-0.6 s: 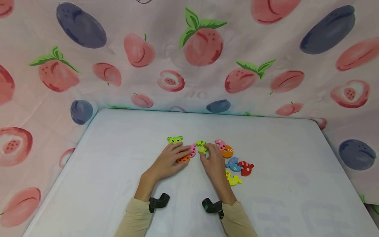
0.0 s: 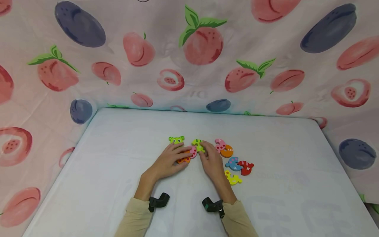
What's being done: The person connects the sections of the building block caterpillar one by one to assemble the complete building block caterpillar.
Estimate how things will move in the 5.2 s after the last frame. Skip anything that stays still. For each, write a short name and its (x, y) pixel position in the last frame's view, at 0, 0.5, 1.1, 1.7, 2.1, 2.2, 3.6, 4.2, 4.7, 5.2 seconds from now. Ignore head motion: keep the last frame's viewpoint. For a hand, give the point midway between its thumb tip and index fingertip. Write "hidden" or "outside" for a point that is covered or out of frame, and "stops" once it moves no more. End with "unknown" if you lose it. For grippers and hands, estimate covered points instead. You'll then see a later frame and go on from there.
yellow dotted caterpillar block: (233, 178) (233, 178) (233, 178) (233, 178) (233, 178) (233, 178) hidden (240, 176) (243, 179) (243, 179)
left hand: (191, 158) (191, 158) (191, 158) (191, 156) (191, 153) (192, 152) stops
right hand: (200, 147) (200, 146) (200, 146) (200, 146) (202, 145) (204, 144) (234, 155) (233, 166) (257, 155) (249, 156)

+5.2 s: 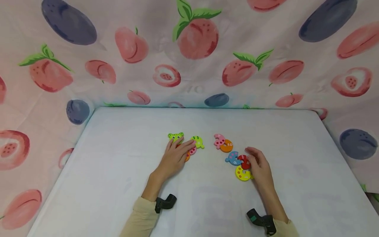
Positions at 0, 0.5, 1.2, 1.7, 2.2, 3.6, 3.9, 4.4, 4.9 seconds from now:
blue caterpillar block: (234, 158) (234, 158) (234, 158) (233, 159) (224, 161) (207, 148) (205, 147) stops
right hand: (249, 150) (245, 149) (238, 148) (231, 159) (223, 161) (204, 147) stops

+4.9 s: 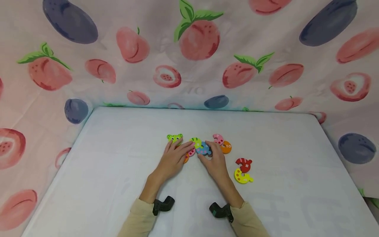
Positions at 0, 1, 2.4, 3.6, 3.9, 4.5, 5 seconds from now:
right hand: (202, 147) (202, 149) (205, 150) (211, 155) (210, 154) (222, 150) (226, 143)

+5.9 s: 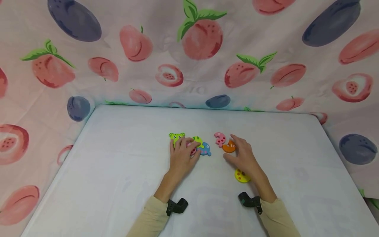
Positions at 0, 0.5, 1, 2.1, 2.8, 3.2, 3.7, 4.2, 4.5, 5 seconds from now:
yellow dotted caterpillar block: (242, 176) (242, 176) (244, 175) (225, 176) (221, 168) (219, 167) (215, 161) (212, 156) stops
right hand: (229, 145) (240, 154) (243, 170) (222, 182) (217, 175) (214, 173) (213, 159) (210, 153) stops

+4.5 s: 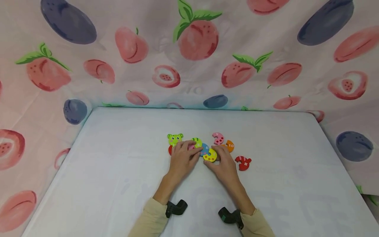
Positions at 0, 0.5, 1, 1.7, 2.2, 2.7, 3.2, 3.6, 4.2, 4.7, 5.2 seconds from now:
red striped number 8 block: (243, 163) (243, 163) (243, 163) (243, 163) (243, 163) (243, 163) (243, 163) (242, 163) (235, 164) (222, 153) (217, 151)
left hand: (202, 150) (203, 150) (202, 150) (204, 151) (205, 153) (206, 154) (209, 156) stops
right hand: (208, 154) (209, 154) (208, 154) (208, 156) (210, 160) (227, 159) (243, 161) (241, 162) (232, 164) (220, 153) (215, 149)

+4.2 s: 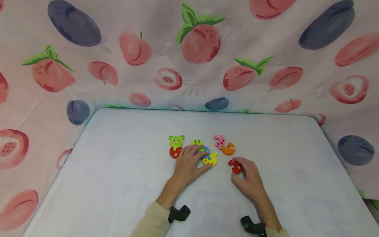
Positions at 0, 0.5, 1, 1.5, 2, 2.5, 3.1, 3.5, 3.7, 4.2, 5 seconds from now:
red striped number 8 block: (236, 167) (223, 155) (218, 153) stops
orange number 10 tail block: (229, 149) (230, 145) (229, 141) (230, 141) (230, 141) (230, 141) (230, 141) (230, 141) (232, 140) (235, 137) (236, 132)
right hand: (233, 166) (221, 156) (216, 152) (215, 153) (215, 153) (215, 154) (216, 151) (216, 149) (217, 147) (218, 141) (216, 138)

